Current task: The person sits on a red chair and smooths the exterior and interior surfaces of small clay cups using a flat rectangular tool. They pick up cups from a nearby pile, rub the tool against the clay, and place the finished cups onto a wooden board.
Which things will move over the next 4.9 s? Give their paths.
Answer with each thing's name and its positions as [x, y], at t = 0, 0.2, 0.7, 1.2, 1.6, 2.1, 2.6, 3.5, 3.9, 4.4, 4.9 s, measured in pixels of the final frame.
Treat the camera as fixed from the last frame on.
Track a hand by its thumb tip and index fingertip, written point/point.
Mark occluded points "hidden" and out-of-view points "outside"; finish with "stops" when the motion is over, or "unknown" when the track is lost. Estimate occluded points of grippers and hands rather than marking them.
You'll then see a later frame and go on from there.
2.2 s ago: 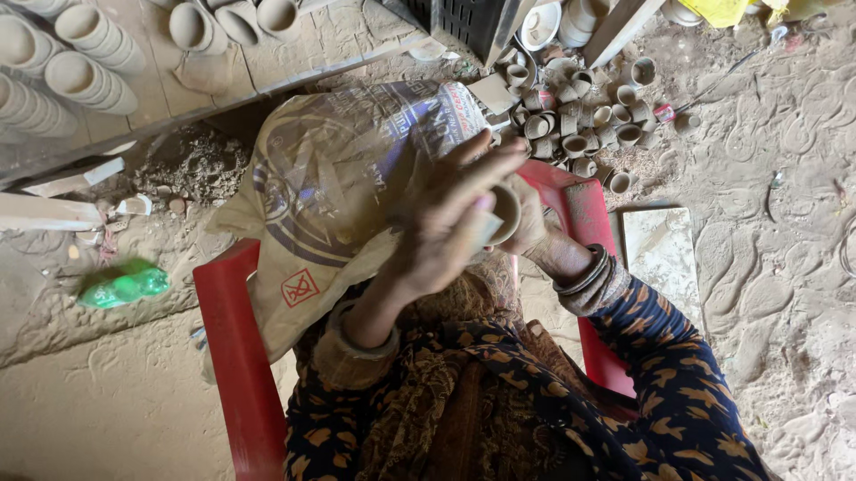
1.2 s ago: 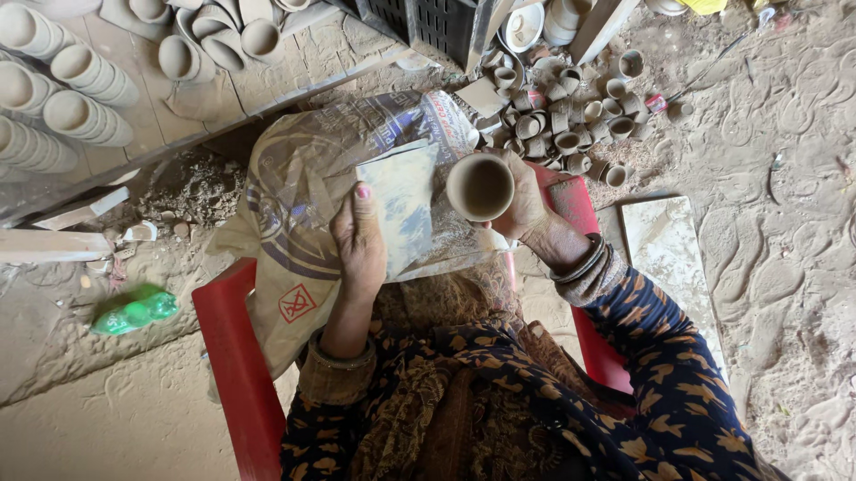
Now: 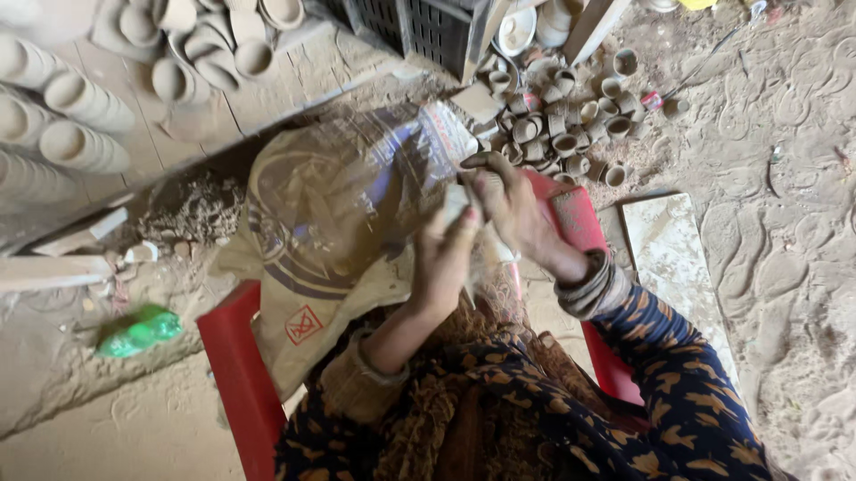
small clay cup: [484, 176] [497, 212] [490, 203] [496, 188] [484, 225] [485, 199] [506, 183] [501, 199] [502, 200] [482, 221] [485, 228]
flat rectangular sanding sheet: [457, 214] [496, 244] [481, 233] [467, 218] [425, 206] [422, 188] [469, 229] [432, 200] [469, 226] [469, 241] [430, 250]
left hand: [474, 204]/[490, 194] [501, 261]/[499, 229] [487, 241]/[486, 226] [484, 235]/[497, 233] [468, 238]/[472, 228] [495, 221]/[495, 202] [461, 224]/[468, 210] [513, 235]/[505, 200] [483, 242]/[472, 231] [504, 234]/[497, 229] [494, 229]/[494, 222]
right hand: [486, 166]/[470, 172] [503, 201]/[485, 191] [488, 195]/[477, 181] [491, 186]/[482, 171] [486, 199]/[470, 201] [491, 173]/[480, 174] [529, 147]/[495, 156] [510, 173]/[492, 168] [515, 180]/[482, 180] [488, 201]/[468, 194] [482, 212]/[470, 203]

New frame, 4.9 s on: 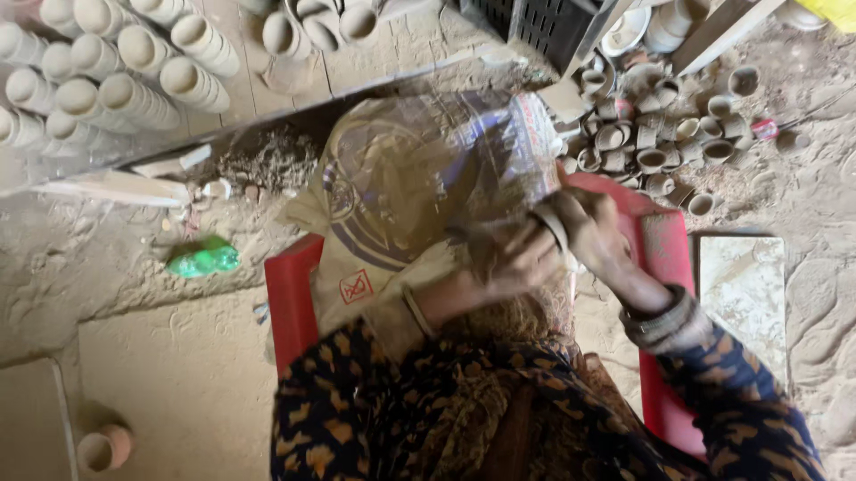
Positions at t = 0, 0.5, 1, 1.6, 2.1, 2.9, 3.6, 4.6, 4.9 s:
small clay cup: [552, 224] [556, 220] [539, 221] [566, 204] [555, 207] [568, 201] [547, 202] [578, 225] [560, 216]
flat rectangular sanding sheet: [492, 238] [496, 231] [489, 229] [538, 231] [525, 250] [518, 221] [507, 242] [475, 200] [525, 195]
left hand: [563, 228]/[565, 221] [564, 229]/[569, 223] [569, 246]/[547, 218] [554, 222]/[559, 206] [549, 228]/[549, 230] [540, 235]/[527, 217] [516, 217]/[520, 218] [473, 202]/[477, 187] [517, 212]/[525, 181]
right hand: [553, 208]/[542, 197] [566, 187]/[552, 192] [542, 192]/[529, 185] [568, 197]/[552, 174] [566, 189]/[548, 173] [569, 163]/[549, 154] [547, 182]/[536, 167] [583, 172]/[552, 205] [576, 165]/[556, 181]

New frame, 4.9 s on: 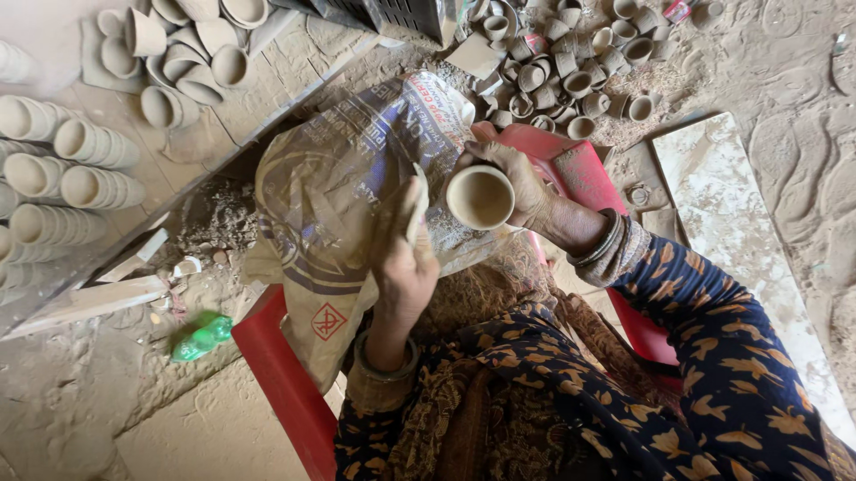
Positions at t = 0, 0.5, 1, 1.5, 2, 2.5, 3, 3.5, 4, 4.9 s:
small clay cup: [480, 198] [481, 202] [483, 208] [488, 207] [489, 161] [459, 172] [439, 197] [451, 193] [454, 193] [429, 202]
flat rectangular sanding sheet: [417, 204] [444, 186] [440, 197] [387, 199] [411, 207] [400, 202] [408, 213] [414, 200] [417, 199] [356, 207]
left hand: [418, 223]/[412, 191] [480, 209]/[466, 163] [478, 211]/[466, 166] [367, 208]/[387, 222] [407, 227]/[402, 186] [394, 219]/[398, 184] [411, 222]/[415, 200] [427, 205]/[406, 173] [430, 205]/[405, 173] [339, 228]/[356, 193]
right hand: [476, 144]/[464, 166] [473, 176]/[463, 149] [474, 179]/[464, 162] [481, 157]/[465, 191] [494, 116]/[466, 131] [489, 144]/[441, 140] [462, 188]/[435, 172] [452, 217]/[447, 208] [460, 221]/[447, 209] [452, 226]/[435, 208]

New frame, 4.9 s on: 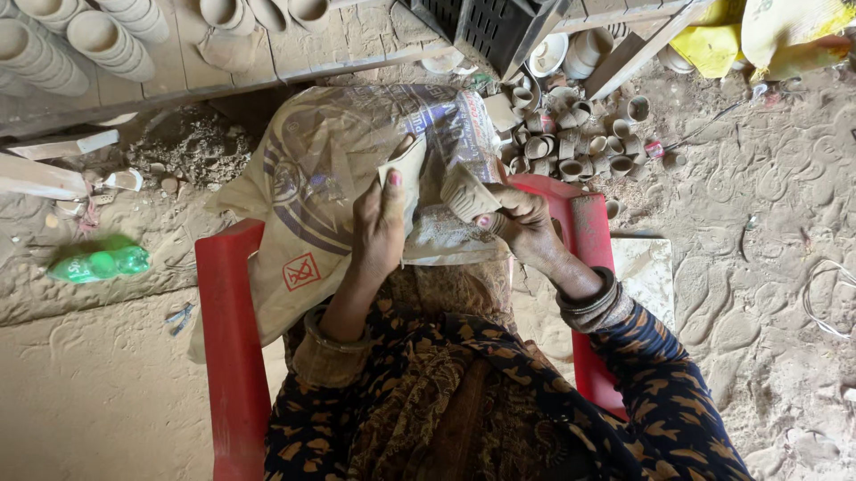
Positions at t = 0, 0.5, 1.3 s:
small clay cup: [468, 195] [486, 193] [488, 189]
flat rectangular sanding sheet: [405, 174] [425, 203] [430, 207]
left hand: [386, 183]/[406, 163] [470, 206]/[464, 175] [467, 206]/[459, 182]

